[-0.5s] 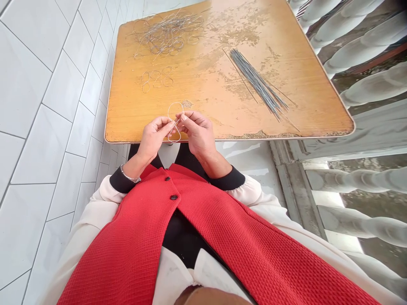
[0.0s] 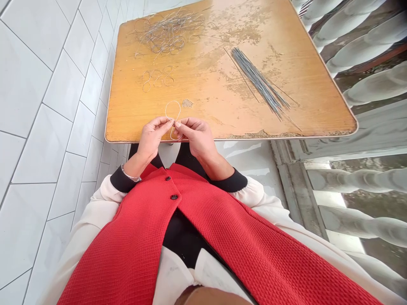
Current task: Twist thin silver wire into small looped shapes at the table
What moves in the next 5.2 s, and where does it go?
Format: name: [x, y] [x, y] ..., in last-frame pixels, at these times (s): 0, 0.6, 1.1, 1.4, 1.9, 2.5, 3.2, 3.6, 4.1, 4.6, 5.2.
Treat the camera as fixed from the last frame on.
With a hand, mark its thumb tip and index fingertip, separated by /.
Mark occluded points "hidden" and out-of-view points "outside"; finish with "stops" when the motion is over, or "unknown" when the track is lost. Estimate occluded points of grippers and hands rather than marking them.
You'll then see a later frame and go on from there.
left hand: [174, 120]/[173, 122] [175, 114]/[173, 118] [177, 110]/[178, 103] [171, 125]/[181, 109] [172, 120]/[173, 117] [172, 108]/[170, 109] [168, 108]/[168, 117] [170, 112]/[168, 119] [172, 128]/[172, 127] [173, 125]/[175, 123] [176, 126]/[175, 126]
right hand: [174, 122]/[175, 129] [170, 118]/[176, 128] [172, 118]/[178, 127] [172, 118]/[178, 125] [170, 118]/[175, 125] [172, 116]/[177, 121] [168, 117]/[173, 124] [172, 116]/[177, 120] [173, 116]/[178, 119] [173, 116]/[175, 118] [177, 112]/[181, 118]

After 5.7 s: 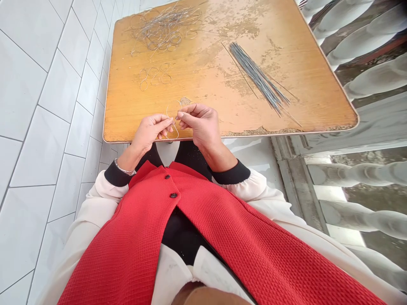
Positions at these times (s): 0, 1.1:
right hand: [173, 112]/[180, 116] [170, 121]/[180, 121]

